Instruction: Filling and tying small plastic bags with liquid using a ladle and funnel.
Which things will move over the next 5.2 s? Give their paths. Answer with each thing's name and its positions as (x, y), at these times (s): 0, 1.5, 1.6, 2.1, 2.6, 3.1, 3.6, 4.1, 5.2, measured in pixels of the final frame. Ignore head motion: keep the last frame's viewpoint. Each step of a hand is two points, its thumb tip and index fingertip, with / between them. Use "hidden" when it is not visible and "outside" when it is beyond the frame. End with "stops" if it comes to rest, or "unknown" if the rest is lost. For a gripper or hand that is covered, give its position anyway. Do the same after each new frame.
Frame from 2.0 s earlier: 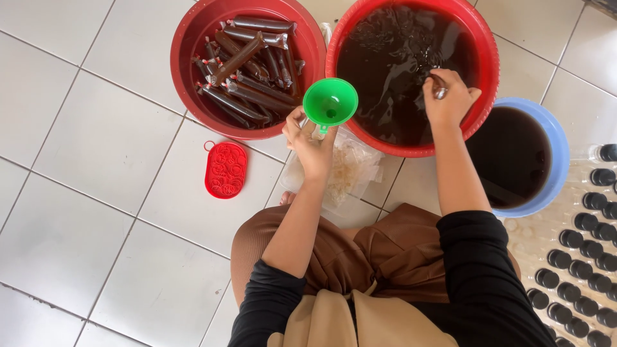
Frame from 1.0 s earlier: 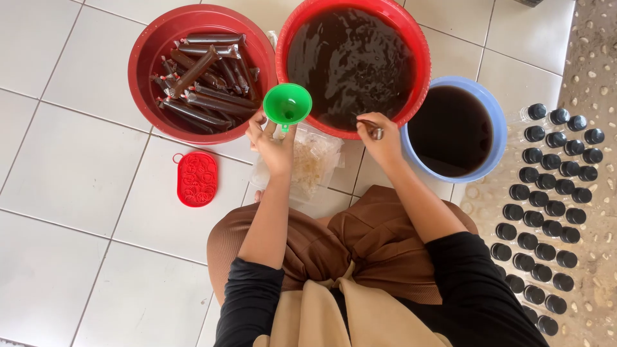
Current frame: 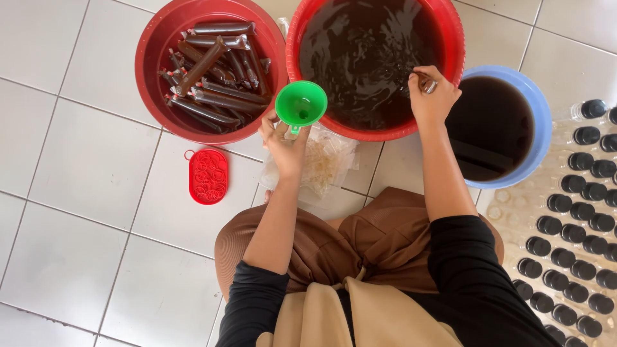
metal ladle with brown handle: (416, 81) (437, 45) (446, 42) (449, 65) (419, 100) (379, 92) (414, 65) (425, 81) (361, 77)
right hand: (410, 75)/(412, 73) (445, 69)/(449, 60) (448, 68)/(454, 58) (454, 79)/(455, 69) (407, 110)/(405, 104) (402, 87)/(396, 87) (437, 77)/(437, 71) (427, 98)/(430, 82) (354, 106)/(356, 87)

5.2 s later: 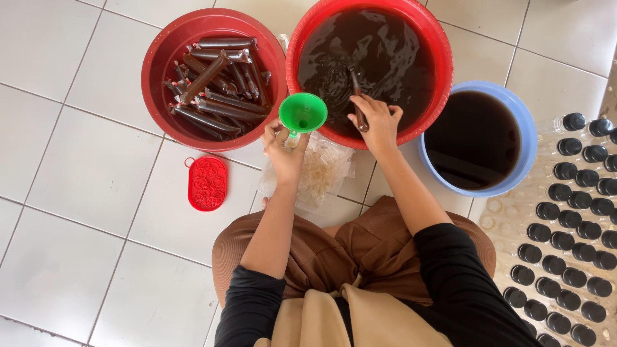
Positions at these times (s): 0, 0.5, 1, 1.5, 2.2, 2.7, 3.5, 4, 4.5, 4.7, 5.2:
green plastic funnel: (303, 113) (303, 113) (310, 119) (316, 138) (318, 138) (319, 137) (315, 147) (301, 147) (296, 150) (296, 149) (282, 149)
metal ladle with brown handle: (356, 89) (408, 86) (435, 100) (447, 107) (418, 123) (424, 126) (391, 162) (376, 166) (366, 174) (361, 176) (345, 183)
left hand: (308, 131)/(301, 128) (309, 131)/(302, 128) (315, 136)/(307, 134) (317, 154)/(310, 152) (319, 157)/(311, 154) (318, 154)/(311, 150) (318, 153)/(311, 151) (306, 151)/(299, 151) (303, 152)/(296, 150) (302, 151)/(295, 149) (294, 149)/(288, 150)
right hand: (349, 116)/(352, 98) (396, 93)/(405, 83) (443, 96)/(441, 98) (452, 127)/(471, 115) (428, 132)/(435, 127) (450, 129)/(453, 128) (425, 175)/(430, 165) (405, 193)/(416, 180) (390, 214)/(399, 196) (387, 218)/(394, 204) (373, 231)/(367, 211)

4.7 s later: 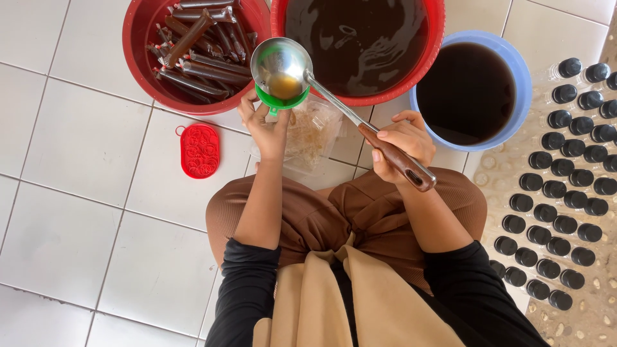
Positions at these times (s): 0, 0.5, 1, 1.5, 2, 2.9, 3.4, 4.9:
green plastic funnel: (282, 99) (269, 100) (271, 93) (273, 84) (274, 83) (280, 82) (291, 93) (283, 96)
metal ladle with brown handle: (345, 111) (330, 118) (331, 112) (412, 66) (394, 76) (398, 75) (373, 89) (349, 99)
right hand: (372, 152)/(380, 138) (358, 165)/(352, 147) (365, 167)/(358, 148) (436, 80)/(433, 75) (408, 84)/(406, 78) (440, 78)/(431, 77) (421, 97)/(410, 90) (376, 131)/(372, 117)

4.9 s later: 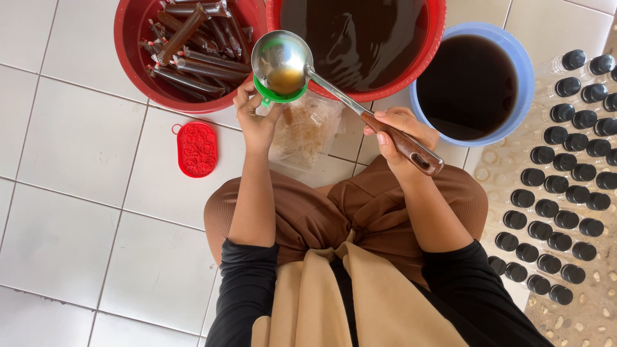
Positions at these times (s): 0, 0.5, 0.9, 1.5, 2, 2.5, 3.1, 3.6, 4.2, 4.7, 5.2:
green plastic funnel: (280, 94) (278, 93) (277, 80) (268, 78) (267, 77) (270, 77) (287, 84) (324, 69) (312, 122) (312, 127) (312, 127)
metal ladle with brown handle: (347, 101) (349, 101) (387, 76) (366, 76) (340, 119) stops
small narrow plastic bag: (288, 113) (286, 112) (286, 112) (282, 112) (280, 110) (281, 112) (287, 117) (296, 109) (274, 112) (329, 105) (409, 84)
left hand: (285, 100)/(277, 91) (287, 102)/(279, 92) (286, 102)/(281, 94) (281, 100)/(275, 93) (280, 97)/(273, 91) (280, 99)/(275, 94) (293, 105)/(286, 100) (300, 105)/(298, 101) (281, 105)/(278, 106) (327, 101)/(328, 90) (398, 76)/(420, 64)
right hand: (375, 131)/(371, 116) (380, 132)/(376, 116) (429, 89)/(421, 84) (372, 103)/(373, 91) (334, 165)/(331, 153) (341, 166)/(331, 154) (323, 144)/(330, 125) (342, 85)/(342, 81) (315, 131)/(310, 122) (339, 105)/(338, 100) (420, 69)/(421, 67)

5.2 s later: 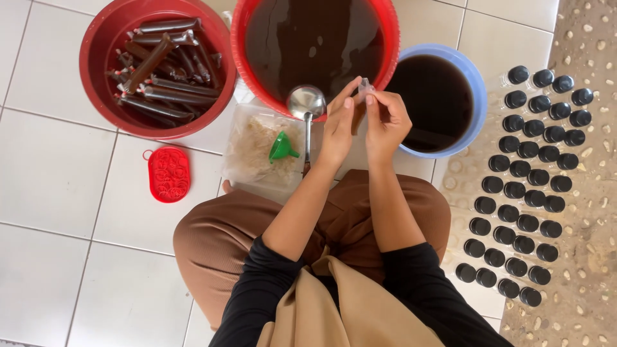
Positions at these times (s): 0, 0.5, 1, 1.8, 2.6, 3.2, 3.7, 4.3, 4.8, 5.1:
small narrow plastic bag: (360, 108) (360, 94) (355, 92) (365, 99) (260, 167) (262, 133) (253, 122) (255, 124) (254, 128) (268, 138)
red rubber band: hidden hidden hidden hidden hidden hidden hidden hidden (150, 170) (114, 173)
left hand: (348, 101)/(368, 90) (343, 67)/(374, 73) (336, 68)/(367, 74) (347, 66)/(376, 74) (262, 160)/(255, 159) (263, 127)/(259, 127) (258, 126)/(250, 128) (258, 129)/(252, 132) (257, 133)/(251, 134) (271, 135)/(269, 138)
right hand: (368, 94)/(368, 92) (366, 69)/(364, 69) (358, 69)/(358, 67) (373, 73)/(372, 71) (266, 142)/(266, 139) (155, 176)/(142, 173) (160, 170)/(166, 171) (168, 171)/(173, 172) (161, 172)/(161, 173) (112, 171)/(107, 166)

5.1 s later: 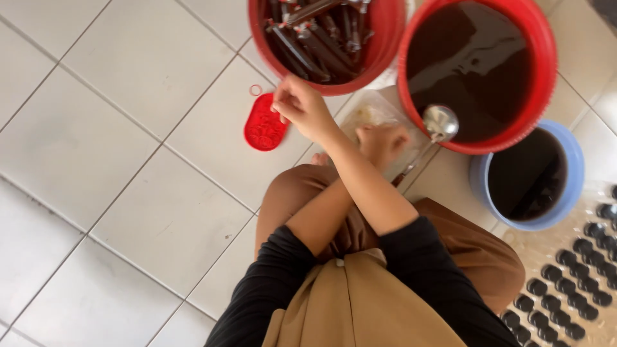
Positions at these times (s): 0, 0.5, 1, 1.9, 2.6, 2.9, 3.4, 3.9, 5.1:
small narrow plastic bag: (401, 140) (462, 173) (558, 204) (505, 145) (498, 144) (507, 161) (487, 207) (470, 262) (442, 222)
red rubber band: (275, 108) (480, 171) (551, 199) hidden hidden hidden (508, 195) (496, 242) (481, 241)
left hand: (405, 139)/(403, 141) (468, 172)/(478, 155) (585, 207)/outside (507, 138)/(511, 132) (502, 130)/(497, 125) (518, 149)/(520, 139) (514, 202)/(518, 199) (488, 263)/(484, 256) (457, 207)/(460, 201)
right hand: (273, 105)/(274, 98) (478, 178)/(478, 166) (547, 201)/(546, 197) (521, 131)/(524, 133) (514, 130)/(517, 132) (518, 147)/(521, 145) (509, 196)/(514, 191) (484, 245)/(515, 220) (538, 281)/(529, 271)

